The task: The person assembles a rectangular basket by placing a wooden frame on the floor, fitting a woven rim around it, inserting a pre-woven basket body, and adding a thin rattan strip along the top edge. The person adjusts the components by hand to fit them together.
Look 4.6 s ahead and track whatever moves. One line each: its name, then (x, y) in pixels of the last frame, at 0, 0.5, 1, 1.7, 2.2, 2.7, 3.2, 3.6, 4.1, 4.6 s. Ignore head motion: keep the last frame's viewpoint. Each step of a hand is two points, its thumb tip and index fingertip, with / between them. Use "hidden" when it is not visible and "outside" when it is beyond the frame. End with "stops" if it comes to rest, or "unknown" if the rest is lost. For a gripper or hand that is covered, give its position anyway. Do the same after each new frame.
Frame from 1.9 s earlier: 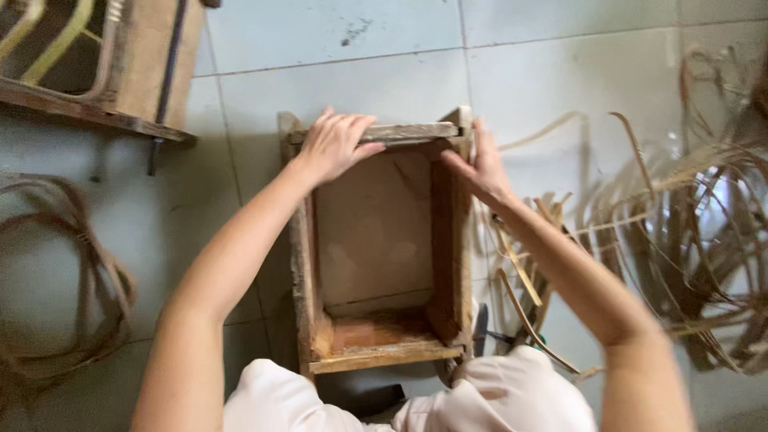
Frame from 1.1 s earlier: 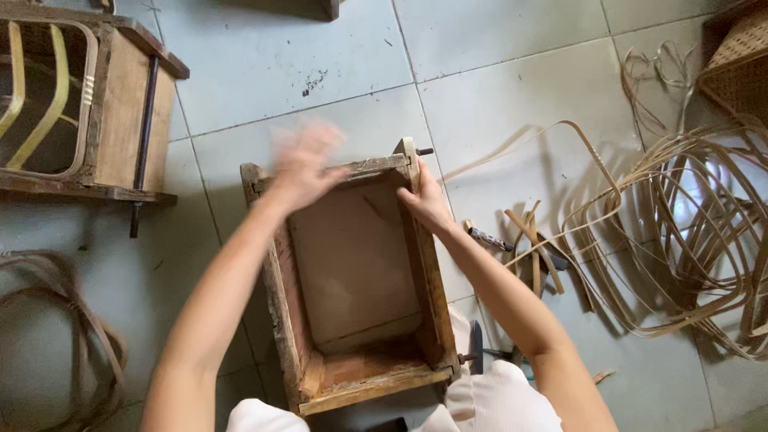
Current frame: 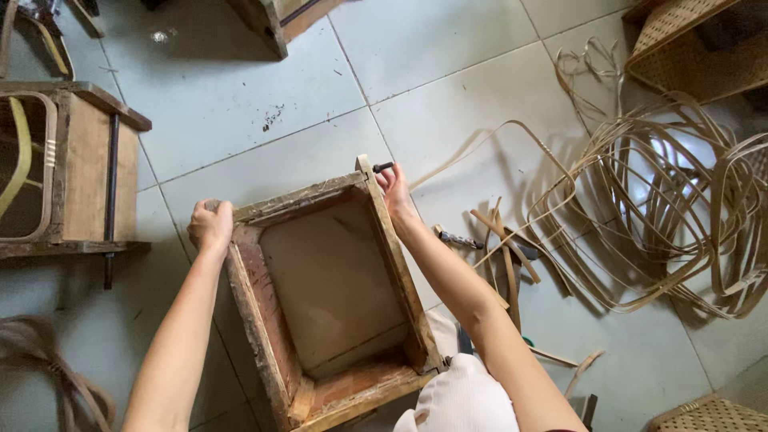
rectangular wooden mold frame: (329, 300) (327, 294) (329, 305) (312, 316) (299, 314) (286, 311) (284, 312) (295, 304) (300, 293) (307, 311)
right hand: (397, 165)/(381, 165) (395, 165)/(376, 164) (407, 169)/(386, 166) (400, 168)/(382, 170) (395, 164)/(378, 167) (388, 163)/(378, 163) (391, 166)/(376, 163) (389, 158)/(374, 167) (362, 168)/(362, 159) (362, 168)/(360, 151)

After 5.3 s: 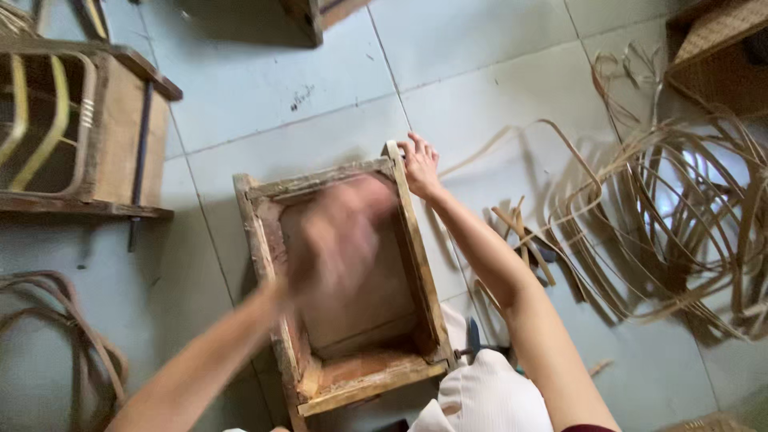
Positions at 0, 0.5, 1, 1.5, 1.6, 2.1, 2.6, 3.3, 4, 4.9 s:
rectangular wooden mold frame: (346, 286) (356, 315) (356, 315) (356, 315) (334, 309) (330, 283) (317, 284) (316, 279) (320, 297) (324, 305)
left hand: (342, 240)/(336, 202) (369, 332)/(376, 293) (299, 368)/(288, 349) (284, 370)/(281, 351) (284, 374)/(280, 363) (285, 372)/(278, 360) (288, 373)/(280, 367) (290, 366)/(276, 364) (291, 395)/(273, 362) (282, 396)/(270, 361)
right hand: (396, 160)/(398, 145) (432, 211)/(435, 184) (440, 315)/(436, 291) (444, 284)/(431, 270) (462, 293)/(447, 281) (469, 320)/(450, 310) (467, 325)/(449, 318) (460, 326)/(444, 319) (463, 328)/(443, 317) (464, 331)/(442, 325)

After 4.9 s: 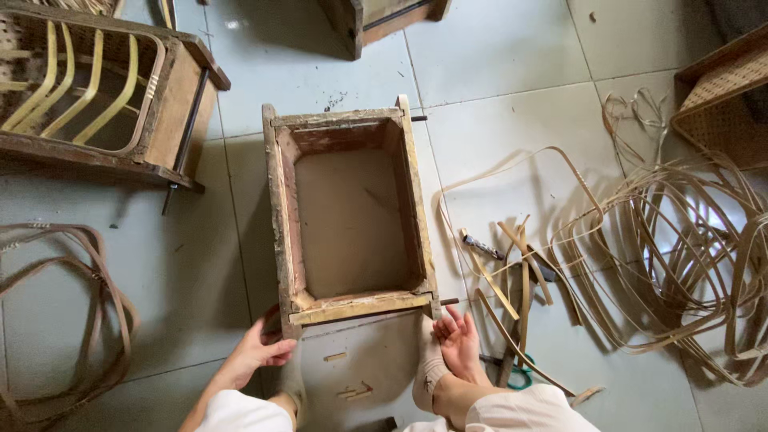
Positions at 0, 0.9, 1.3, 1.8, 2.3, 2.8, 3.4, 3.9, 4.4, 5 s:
rectangular wooden mold frame: (352, 216) (354, 216) (348, 217) (348, 210) (336, 209) (334, 205) (334, 209) (342, 212) (346, 215) (348, 221)
small metal socket wrench: (482, 246) (482, 246) (482, 246) (482, 246) (482, 246) (478, 242) (456, 302) (450, 305) hidden hidden
left hand: (290, 343)/(281, 316) (288, 340)/(266, 313) (289, 346)/(269, 317) (288, 345)/(278, 315) (271, 358)/(278, 344) (270, 356)/(275, 344) (275, 359)/(280, 347) (284, 353)/(288, 343) (306, 346)/(299, 350) (310, 362)/(305, 366)
right hand: (468, 310)/(447, 305) (461, 312)/(447, 307) (457, 310)/(444, 304) (458, 307)/(445, 303) (434, 304)/(433, 301) (469, 248)/(471, 240) (454, 306)/(443, 295) (440, 311)/(439, 307) (436, 316)/(432, 311) (436, 320)/(435, 313)

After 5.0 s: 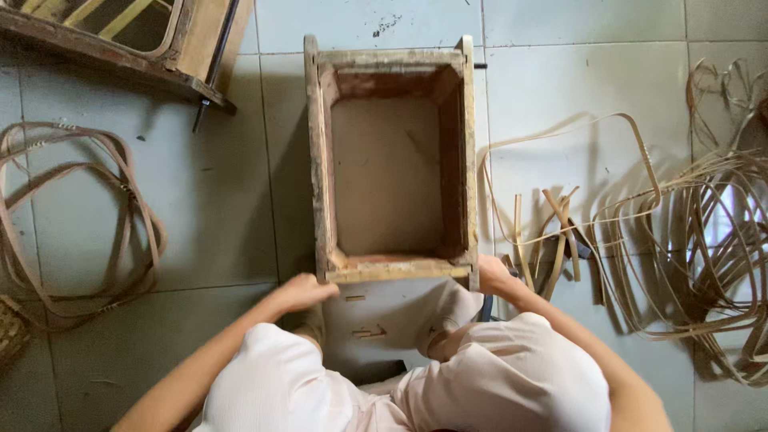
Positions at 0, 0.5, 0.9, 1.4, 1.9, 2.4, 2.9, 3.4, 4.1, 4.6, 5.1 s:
rectangular wooden mold frame: (394, 164) (394, 186) (375, 192) (379, 181) (378, 187) (383, 184) (383, 184) (391, 190) (387, 187) (389, 189) (389, 177)
small metal socket wrench: hidden (524, 247) (505, 88) (480, 76) (477, 79) (473, 82) (474, 77) (481, 81) (482, 86) stops
left hand: (335, 294)/(328, 297) (290, 157)/(286, 157) (316, 74)/(313, 81) (317, 71)/(316, 84) (320, 73)/(318, 88) (211, 95)/(210, 97) (226, 76)/(224, 83) (322, 80)/(308, 85) (320, 82)/(293, 74) (321, 88)/(302, 79) (321, 85)/(305, 78)
right hand: (461, 280)/(461, 273) (524, 261)/(518, 259) (480, 94)/(482, 79) (452, 85)/(454, 83) (440, 103)/(437, 98) (442, 94)/(448, 77) (441, 88)/(442, 72) (440, 90)/(439, 82) (440, 94)/(441, 89) stops

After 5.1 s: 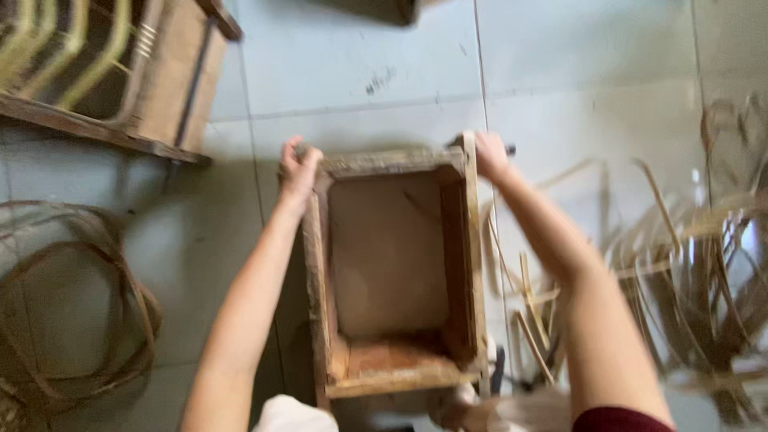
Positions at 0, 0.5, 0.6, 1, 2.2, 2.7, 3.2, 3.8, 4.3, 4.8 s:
rectangular wooden mold frame: (396, 270) (390, 271) (391, 269) (364, 253) (369, 267) stops
small metal socket wrench: (502, 149) (546, 162) (579, 209) (572, 253) (578, 237) stops
rectangular rattan rim: hidden hidden hidden hidden hidden hidden outside outside (133, 288) (228, 274)
left hand: (316, 152)/(298, 138) (358, 174)/(337, 158) (355, 170)/(331, 159) (261, 197)/(236, 195) (187, 407)/(138, 396) outside outside outside (265, 348)/(278, 334) (332, 351)/(332, 343)
right hand: (452, 154)/(452, 146) (502, 164)/(504, 151) (540, 205)/(533, 195) (562, 262)/(569, 239) (462, 326)/(456, 310) (462, 333)/(455, 318) (493, 320)/(488, 309) (488, 337)/(482, 326) (358, 361)/(342, 332) (371, 337)/(357, 318)

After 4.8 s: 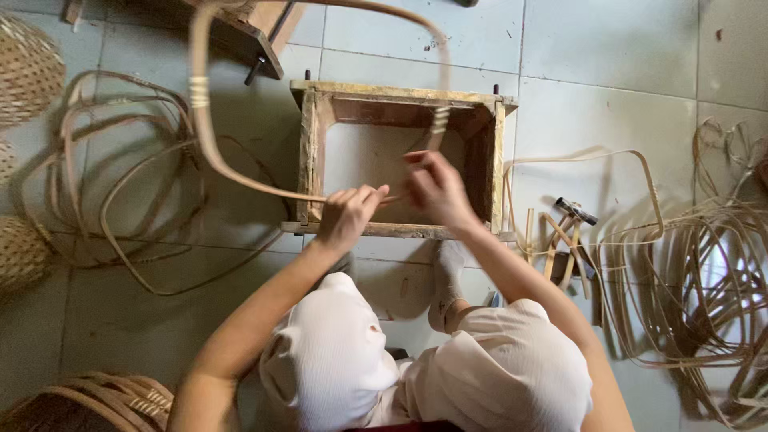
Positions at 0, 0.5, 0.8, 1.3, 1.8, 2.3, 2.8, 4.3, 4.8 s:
rectangular rattan rim: (322, 102) (432, 136) (426, 134) (416, 144) (416, 144) (416, 141) (428, 136) (426, 145) (417, 153)
left hand: (376, 199)/(378, 191) (357, 210)/(352, 199) (359, 222)/(342, 196) (362, 231)/(338, 215) (362, 232)/(335, 215) (362, 232)/(339, 214) (363, 226)/(343, 207) (410, 90)/(420, 85) (416, 106)/(414, 95)
right hand: (417, 172)/(408, 162) (505, 182)/(529, 160) (498, 185)/(521, 152) (495, 203)/(508, 168) (491, 208)/(501, 175) (491, 232)/(486, 204) (495, 74)/(508, 41) (439, 99)/(429, 84) (503, 157)/(541, 137)

